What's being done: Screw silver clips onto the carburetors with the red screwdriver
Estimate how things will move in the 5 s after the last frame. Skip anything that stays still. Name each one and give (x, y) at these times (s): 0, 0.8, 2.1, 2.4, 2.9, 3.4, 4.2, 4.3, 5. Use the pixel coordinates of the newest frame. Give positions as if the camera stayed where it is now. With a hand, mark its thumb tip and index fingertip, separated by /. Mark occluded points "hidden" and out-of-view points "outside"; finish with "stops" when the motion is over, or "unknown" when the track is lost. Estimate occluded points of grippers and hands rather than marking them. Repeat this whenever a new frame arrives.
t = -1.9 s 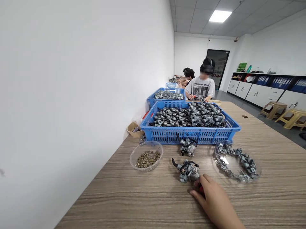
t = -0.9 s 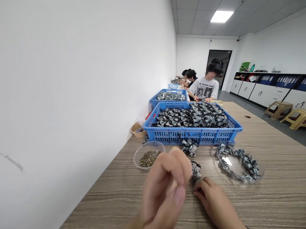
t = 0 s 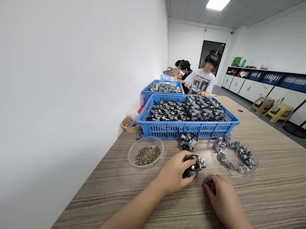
carburetor with black hose: (194, 165) (194, 172) (197, 181) (197, 186) (194, 185) (192, 177) (190, 177) stops
red-handled screwdriver: (213, 186) (218, 184) (227, 191) (223, 185) (218, 185) (212, 167) (202, 151) (201, 151) (198, 153)
left hand: (193, 176)/(197, 163) (192, 174)/(189, 173) (200, 177)/(204, 169) (199, 179)/(202, 170) (197, 177)/(202, 170) (194, 172)/(196, 163) (193, 169)/(193, 161) stops
right hand: (206, 183)/(204, 187) (208, 182)/(208, 182) (211, 185)/(212, 184) (207, 179)/(212, 179) (208, 176)/(209, 179) (198, 167)/(200, 165) (188, 165)/(189, 154) (188, 166)/(187, 159) (191, 164)/(189, 161)

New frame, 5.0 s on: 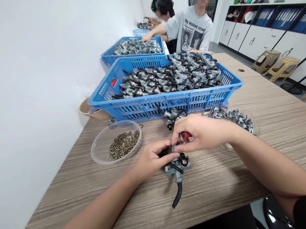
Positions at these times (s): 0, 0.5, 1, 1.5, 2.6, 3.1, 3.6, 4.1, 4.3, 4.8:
red-handled screwdriver: (186, 135) (200, 136) (216, 157) (214, 159) (213, 158) (224, 160) hidden hidden hidden hidden
left hand: (180, 155)/(181, 145) (179, 156)/(182, 144) (178, 154)/(182, 145) (181, 156)/(189, 147) (180, 155)/(184, 144) stops
right hand: (177, 152)/(174, 147) (185, 144)/(184, 141) (170, 185)/(182, 148) (168, 186)/(180, 154) (169, 177)/(181, 153) (204, 171)/(196, 164) unknown

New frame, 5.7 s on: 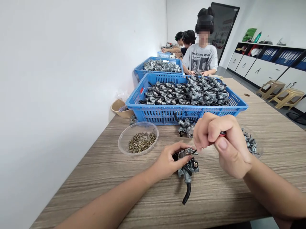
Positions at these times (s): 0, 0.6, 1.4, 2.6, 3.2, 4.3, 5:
red-handled screwdriver: (211, 140) (211, 139) (205, 133) (206, 131) (201, 134) (205, 129) (203, 127)
left hand: (192, 157)/(191, 150) (191, 157)/(192, 149) (190, 156)/(189, 150) (190, 158)/(189, 155) (189, 161)/(188, 155) (186, 157)/(184, 152) (188, 156)/(187, 153)
right hand: (213, 143)/(210, 148) (220, 145)/(217, 144) (209, 134)/(202, 133) (205, 131)/(195, 120) (203, 137)/(192, 120) (197, 136)/(202, 130) (195, 132)/(193, 123)

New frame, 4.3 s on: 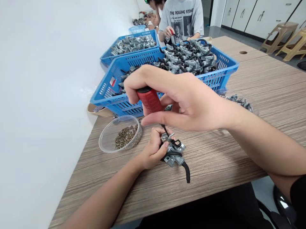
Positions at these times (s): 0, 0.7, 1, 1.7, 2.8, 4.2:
red-handled screwdriver: (154, 108) (150, 106) (156, 104) (159, 101) (159, 109) (160, 122)
left hand: (169, 142)/(169, 136) (171, 140)/(172, 137) (172, 141)/(173, 137) (172, 142)/(172, 136) (174, 144)/(179, 137) (174, 147)/(180, 139)
right hand: (144, 121)/(143, 112) (141, 117)/(133, 103) (138, 113)/(135, 91) (154, 101)/(152, 96) (162, 109)/(142, 100) (159, 131)/(150, 124)

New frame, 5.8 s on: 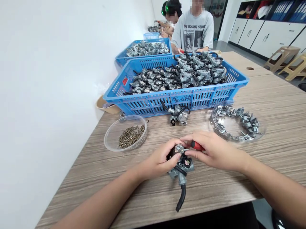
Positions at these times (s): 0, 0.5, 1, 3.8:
red-handled screwdriver: (197, 146) (194, 149) (195, 149) (149, 143)

